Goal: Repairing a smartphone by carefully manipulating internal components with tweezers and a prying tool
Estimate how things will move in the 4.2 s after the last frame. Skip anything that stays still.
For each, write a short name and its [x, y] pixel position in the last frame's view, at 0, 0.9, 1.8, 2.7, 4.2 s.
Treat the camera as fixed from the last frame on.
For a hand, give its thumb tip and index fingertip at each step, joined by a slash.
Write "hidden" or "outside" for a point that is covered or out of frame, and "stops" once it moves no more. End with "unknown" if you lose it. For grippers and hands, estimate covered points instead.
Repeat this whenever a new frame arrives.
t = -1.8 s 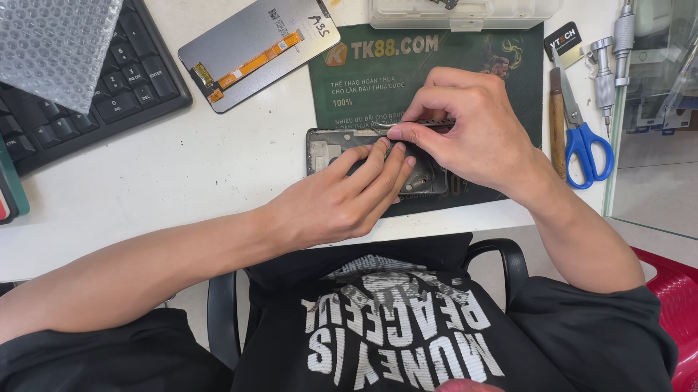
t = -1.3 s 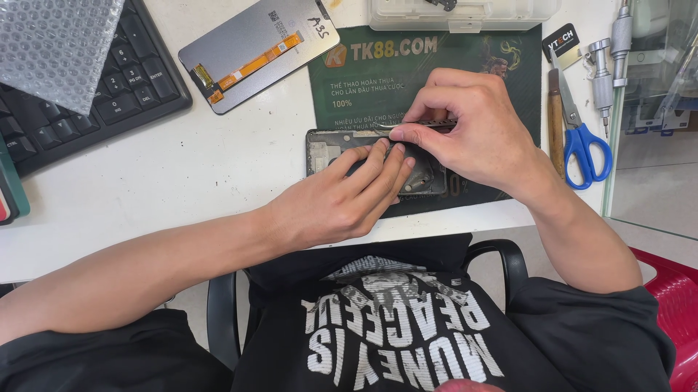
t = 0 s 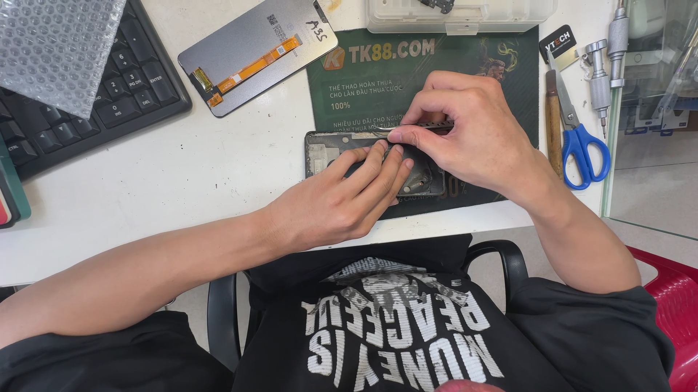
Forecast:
curved metal tweezers: [421, 126] [438, 130] [438, 124] [424, 123] [386, 130]
right hand: [388, 130]/[408, 134] [404, 131]/[424, 133] [404, 128]/[422, 126] [391, 130]/[409, 128] [358, 128]/[369, 129]

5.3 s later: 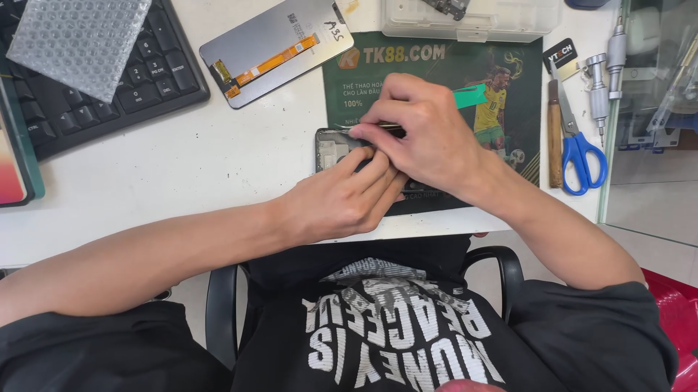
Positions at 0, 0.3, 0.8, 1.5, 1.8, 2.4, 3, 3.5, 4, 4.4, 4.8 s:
curved metal tweezers: [382, 125] [387, 125] [375, 122] [361, 114] [345, 115] [351, 100] [358, 103] [388, 114] [375, 114] [439, 101] [428, 120]
left hand: [408, 187]/[399, 165] [408, 188]/[409, 160] [405, 187]/[412, 159] [398, 181]/[414, 159] [401, 182]/[415, 158] [392, 179]/[414, 159] [395, 179]/[416, 157] [390, 183]/[412, 161] [395, 180]/[414, 159] [394, 186]/[416, 162] [398, 186]/[410, 164]
right hand: [351, 125]/[366, 127] [355, 125]/[368, 129] [344, 125]/[356, 129] [332, 137]/[336, 118] [326, 124]/[333, 122] [331, 117]/[343, 109] [332, 125]/[342, 115] [376, 122]/[381, 117] [361, 124]/[375, 115] [416, 110]/[415, 101] [410, 123]/[409, 120]

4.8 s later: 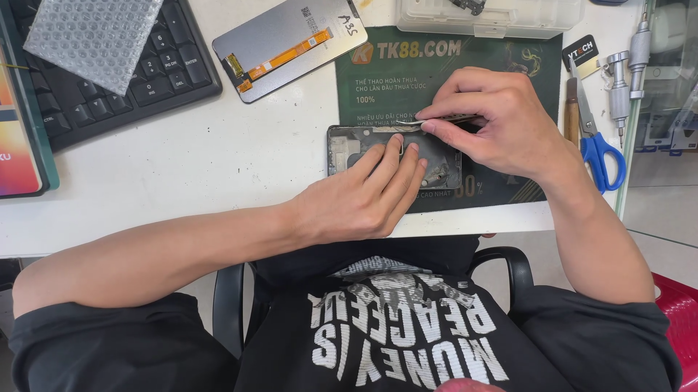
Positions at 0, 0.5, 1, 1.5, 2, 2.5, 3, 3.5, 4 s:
right hand: [423, 121]/[421, 118] [423, 120]/[421, 116] [424, 119]/[423, 117] [426, 119]/[424, 117] [425, 122]/[424, 124] [417, 122]/[422, 122] [406, 123]/[411, 122] [411, 123]/[418, 121] [413, 124]/[418, 122]

